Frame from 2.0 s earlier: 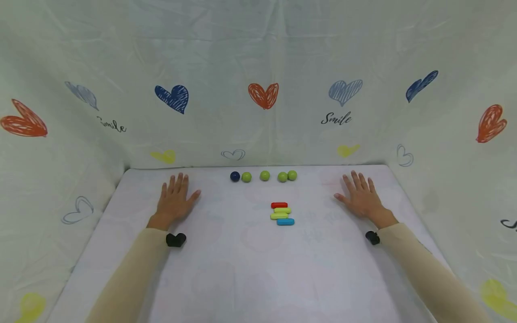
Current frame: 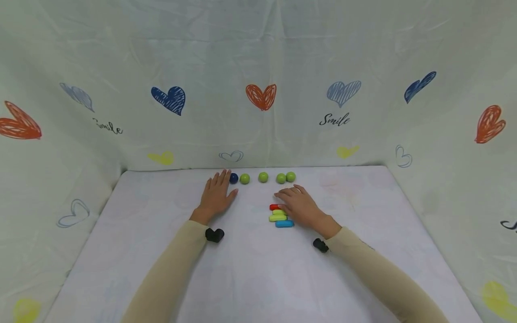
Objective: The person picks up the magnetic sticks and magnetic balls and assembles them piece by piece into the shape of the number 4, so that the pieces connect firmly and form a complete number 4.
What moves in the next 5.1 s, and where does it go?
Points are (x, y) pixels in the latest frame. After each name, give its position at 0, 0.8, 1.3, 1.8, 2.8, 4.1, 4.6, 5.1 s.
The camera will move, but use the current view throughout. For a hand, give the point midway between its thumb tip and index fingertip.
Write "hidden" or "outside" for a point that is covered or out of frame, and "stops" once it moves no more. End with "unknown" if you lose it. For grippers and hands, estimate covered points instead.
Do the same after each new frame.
dark blue magnetic ball: (233, 179) (235, 182) (233, 186) (233, 195) (244, 209) (239, 208) stops
red magnetic stick: (275, 207) (276, 205) (276, 204) (269, 203) (257, 208) (253, 206) stops
green magnetic ball: (290, 177) (290, 177) (290, 177) (290, 177) (290, 177) (290, 177) (294, 182) (290, 190)
left hand: (229, 180) (231, 183) (230, 186) (230, 197) (242, 210) (238, 209) stops
right hand: (275, 203) (275, 207) (275, 206) (267, 205) (255, 210) (287, 181) (292, 183) (288, 192)

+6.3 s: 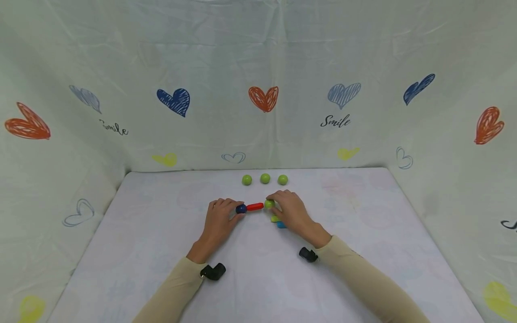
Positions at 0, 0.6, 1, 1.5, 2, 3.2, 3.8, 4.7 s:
dark blue magnetic ball: (241, 209) (238, 208) (232, 207) (230, 205) (230, 205) (235, 204) (235, 199) (235, 199)
red magnetic stick: (255, 206) (252, 209) (246, 210) (240, 214) (237, 216) (238, 214) stops
green magnetic ball: (269, 205) (266, 208) (259, 214) (250, 223) (244, 227) (243, 229) (236, 225) (236, 225)
left hand: (240, 211) (237, 210) (230, 207) (227, 204) (227, 204) (242, 231) (238, 229) (237, 230)
right hand: (266, 206) (262, 210) (254, 216) (244, 224) (239, 229) (261, 228) (280, 216) (284, 214)

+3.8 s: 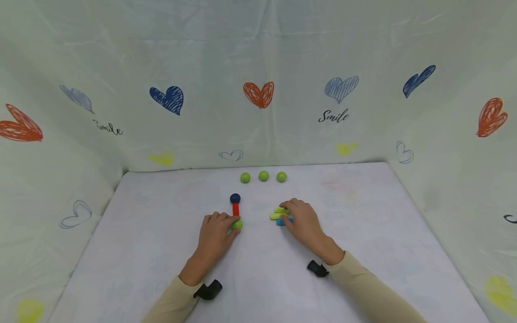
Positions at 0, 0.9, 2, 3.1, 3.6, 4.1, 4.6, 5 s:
yellow-green magnetic stick: (281, 210) (282, 209) (253, 223) (246, 224) (239, 223) stops
right hand: (279, 214) (283, 212) (254, 225) (248, 224) (266, 200) (279, 183) (279, 178) (279, 178)

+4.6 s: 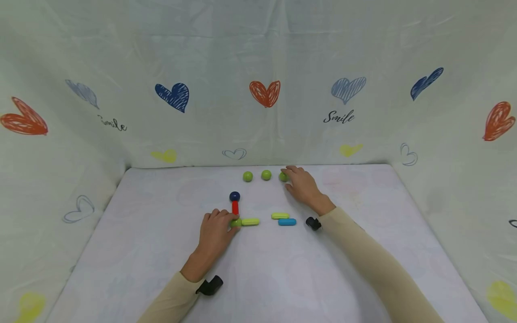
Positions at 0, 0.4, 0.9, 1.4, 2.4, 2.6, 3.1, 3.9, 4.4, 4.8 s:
green magnetic ball: (284, 177) (283, 177) (285, 186) (282, 194) (260, 220) stops
right hand: (282, 178) (282, 178) (283, 186) (279, 197) (256, 223) (253, 222) (252, 224) (275, 217) stops

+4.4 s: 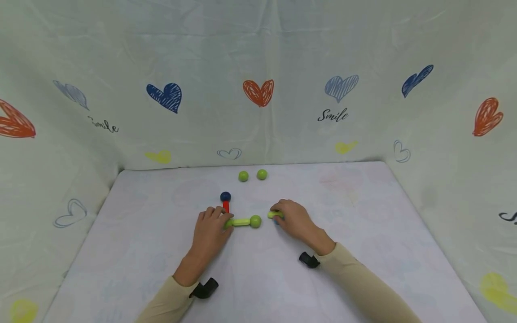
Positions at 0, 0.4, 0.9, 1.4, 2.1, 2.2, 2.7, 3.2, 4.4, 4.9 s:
yellow-green magnetic stick: (275, 214) (275, 214) (271, 210) (267, 205) (259, 207) stops
right hand: (270, 217) (268, 217) (265, 214) (261, 204) (256, 201) (255, 202) (253, 203) (252, 205) stops

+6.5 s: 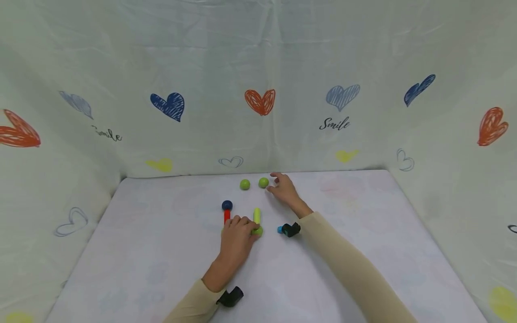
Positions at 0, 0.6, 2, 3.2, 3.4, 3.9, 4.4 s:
green magnetic ball: (263, 183) (262, 188) (254, 204) stops
light blue magnetic stick: (281, 230) (281, 230) (281, 230) (285, 230) (284, 233) (270, 247) (261, 248)
right hand: (267, 182) (258, 187) (252, 203) (278, 231) (276, 235) (265, 244) (259, 247)

